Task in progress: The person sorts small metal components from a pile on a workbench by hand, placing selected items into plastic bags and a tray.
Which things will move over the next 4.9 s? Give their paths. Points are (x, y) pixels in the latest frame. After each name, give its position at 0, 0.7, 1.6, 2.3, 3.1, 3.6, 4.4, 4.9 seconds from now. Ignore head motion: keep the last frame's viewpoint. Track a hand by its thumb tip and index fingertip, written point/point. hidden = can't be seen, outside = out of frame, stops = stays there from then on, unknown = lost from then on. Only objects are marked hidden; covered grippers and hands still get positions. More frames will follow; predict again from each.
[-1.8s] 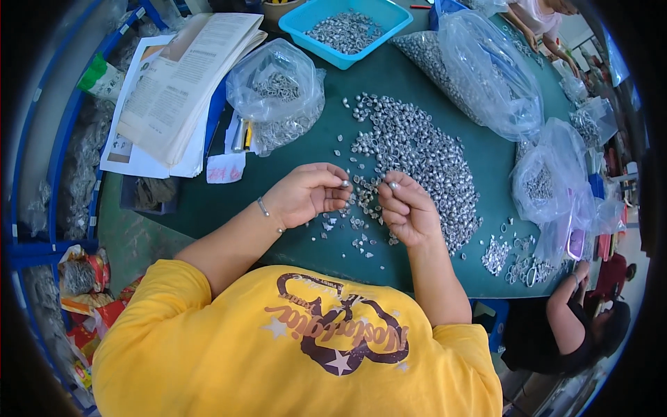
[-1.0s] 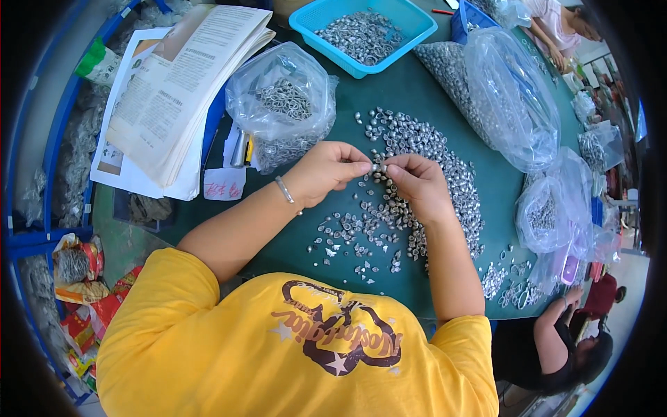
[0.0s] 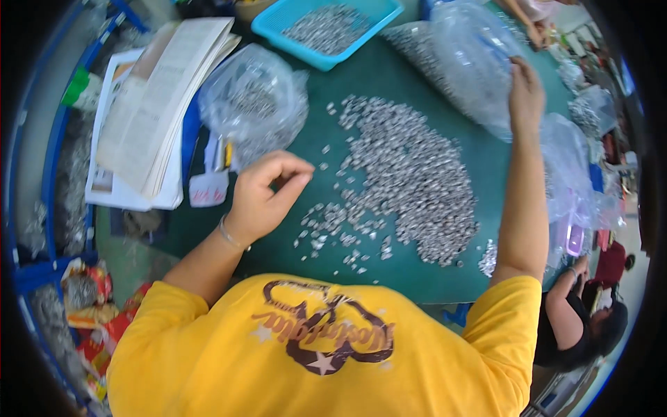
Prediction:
handful of silver metal caps: hidden hidden hidden hidden (363, 185) (367, 172) (355, 181) (353, 193)
handful of silver metal caps: hidden hidden hidden hidden hidden hidden (325, 196) (311, 199)
left hand: (300, 178)/(305, 173) (325, 191)/(328, 186) (323, 214)/(326, 208) (321, 208)/(325, 205) (319, 214)/(319, 209) (317, 218)/(319, 213) (320, 200)/(325, 189) (291, 180)/(296, 180)
right hand: (515, 65)/(512, 59) (355, 198)/(351, 192) (490, 109)/(498, 108) (360, 158)/(352, 152) (367, 185)/(358, 177) (373, 172)/(364, 166) (358, 190)/(355, 173) (360, 161)/(357, 156)

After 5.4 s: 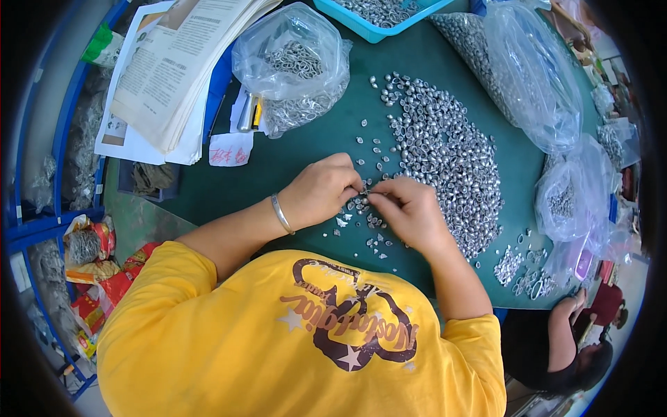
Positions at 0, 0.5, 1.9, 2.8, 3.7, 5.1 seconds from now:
handful of silver metal caps: (387, 187) (382, 201) hidden (403, 183) (426, 169) (436, 161)
handful of silver metal caps: (330, 174) (315, 175) hidden (321, 157) (338, 153) hidden
left hand: (355, 191)/(357, 187) (330, 184)/(332, 180) (326, 183)/(325, 181) (338, 171)/(339, 165) (355, 145)/(357, 142) (365, 125)/(361, 119)
right hand: (376, 196)/(379, 190) (393, 196)/(383, 201) (370, 188)/(366, 182) (386, 181)/(386, 176) (422, 154)/(414, 157) (432, 143)/(424, 146)

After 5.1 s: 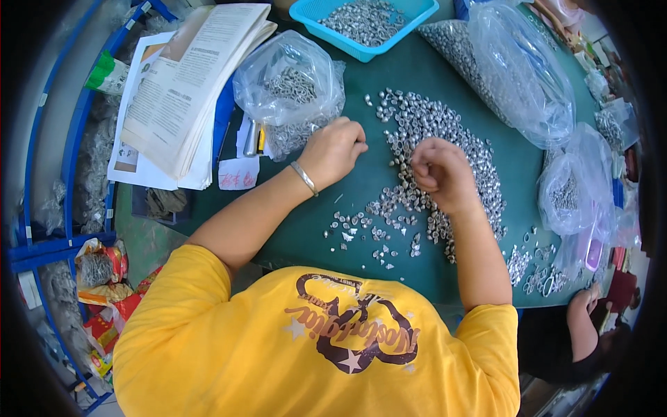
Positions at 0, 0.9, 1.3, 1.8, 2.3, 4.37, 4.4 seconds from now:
handful of silver metal caps: (431, 170) (443, 202) (442, 203) (440, 205) hidden hidden hidden
left hand: (363, 142)/(359, 137) (379, 178)/(381, 173) (377, 181)/(379, 178) (382, 180)/(384, 178) (380, 191)/(378, 186) (377, 208)/(377, 202) (379, 207)/(377, 202)
right hand: (426, 154)/(419, 157) (436, 192)/(431, 187) (402, 189)/(400, 184) (418, 203)/(416, 200) (406, 208)/(405, 205) (415, 224)/(413, 218) (410, 222)/(407, 215)

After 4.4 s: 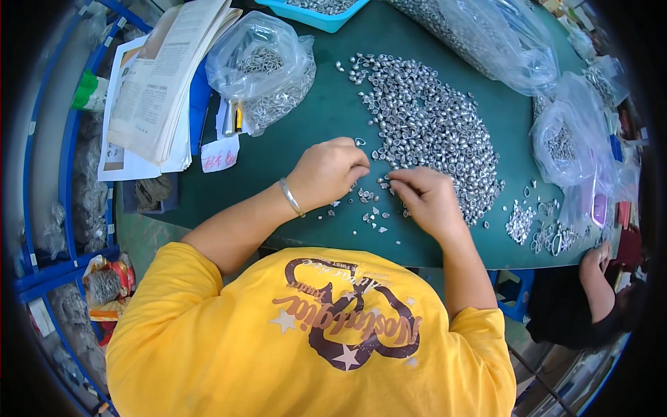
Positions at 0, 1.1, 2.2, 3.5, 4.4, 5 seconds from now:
handful of silver metal caps: hidden hidden (436, 184) (461, 177) (451, 202) (445, 217)
left hand: (364, 171)/(362, 166) (380, 179)/(382, 172) (384, 155)/(387, 153) (385, 179)/(387, 175) (363, 153)/(369, 158) (383, 181)/(384, 179)
right hand: (398, 183)/(395, 176) (412, 181)/(412, 179) (413, 177)/(411, 175) (468, 154)/(461, 163) (415, 166)/(415, 159) (423, 209)/(423, 206)

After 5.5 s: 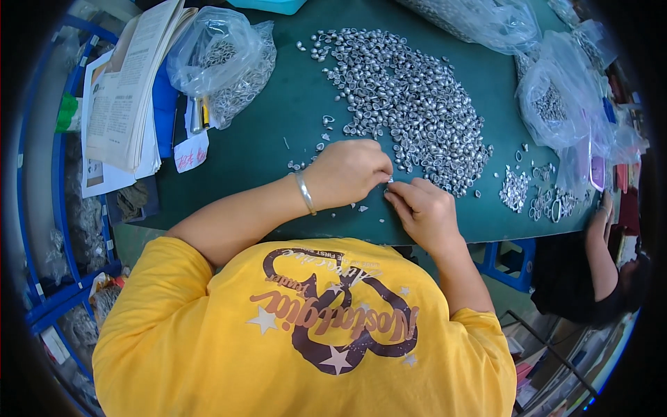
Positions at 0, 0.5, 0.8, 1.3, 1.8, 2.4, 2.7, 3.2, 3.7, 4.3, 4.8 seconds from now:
handful of silver metal caps: (421, 194) (412, 201) (409, 188) (384, 166) hidden hidden hidden hidden hidden hidden hidden
handful of silver metal caps: (321, 153) (314, 159) hidden hidden hidden hidden hidden hidden hidden (267, 150) hidden
small silver metal fragment: hidden hidden hidden hidden (342, 172) (312, 86) hidden hidden hidden hidden hidden
left hand: (387, 174)/(387, 171) (342, 170)/(338, 168) (343, 195)/(342, 189) (323, 168)/(324, 162) (332, 172)/(333, 166) (300, 88)/(305, 90) outside (320, 74)/(322, 71) (307, 168)/(306, 163) (287, 155)/(294, 154) (296, 169)/(295, 163)
right hand: (393, 194)/(396, 190) (386, 195)/(385, 192) (388, 191)/(384, 190) (365, 164)/(363, 162) (356, 175)/(355, 169) (373, 152)/(371, 152) (413, 142)/(405, 139) (346, 182)/(347, 177) (343, 167)/(340, 161) (331, 177)/(333, 171) (332, 168)/(331, 162)

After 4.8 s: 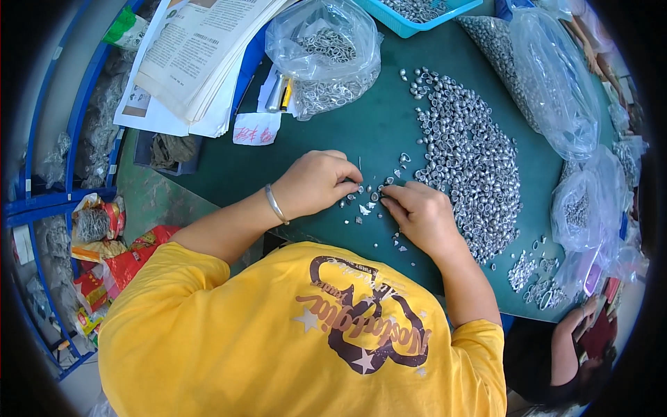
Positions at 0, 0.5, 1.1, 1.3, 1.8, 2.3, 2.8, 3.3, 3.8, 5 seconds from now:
handful of silver metal caps: hidden hidden hidden (419, 181) (431, 190) (437, 187) (444, 184) (433, 177) (422, 171) hidden
handful of silver metal caps: hidden hidden hidden hidden hidden (323, 171) (335, 175) (358, 158) (381, 141) hidden
left hand: (356, 188)/(357, 182) (356, 178)/(354, 175) (366, 189)/(368, 182) (367, 186)/(370, 180) (355, 189)/(359, 181) (347, 193)/(349, 185) (352, 188)/(355, 191) (363, 159)/(368, 169) (365, 101)/(407, 106) (356, 107)/(371, 104)
right hand: (389, 201)/(390, 195) (390, 192)/(390, 187) (384, 185)/(382, 179) (398, 177)/(398, 178) (407, 188)/(407, 188) (364, 203)/(363, 194) (424, 174)/(425, 169) (418, 167)/(415, 160) (434, 154)/(423, 144) (602, 218)/(604, 204)

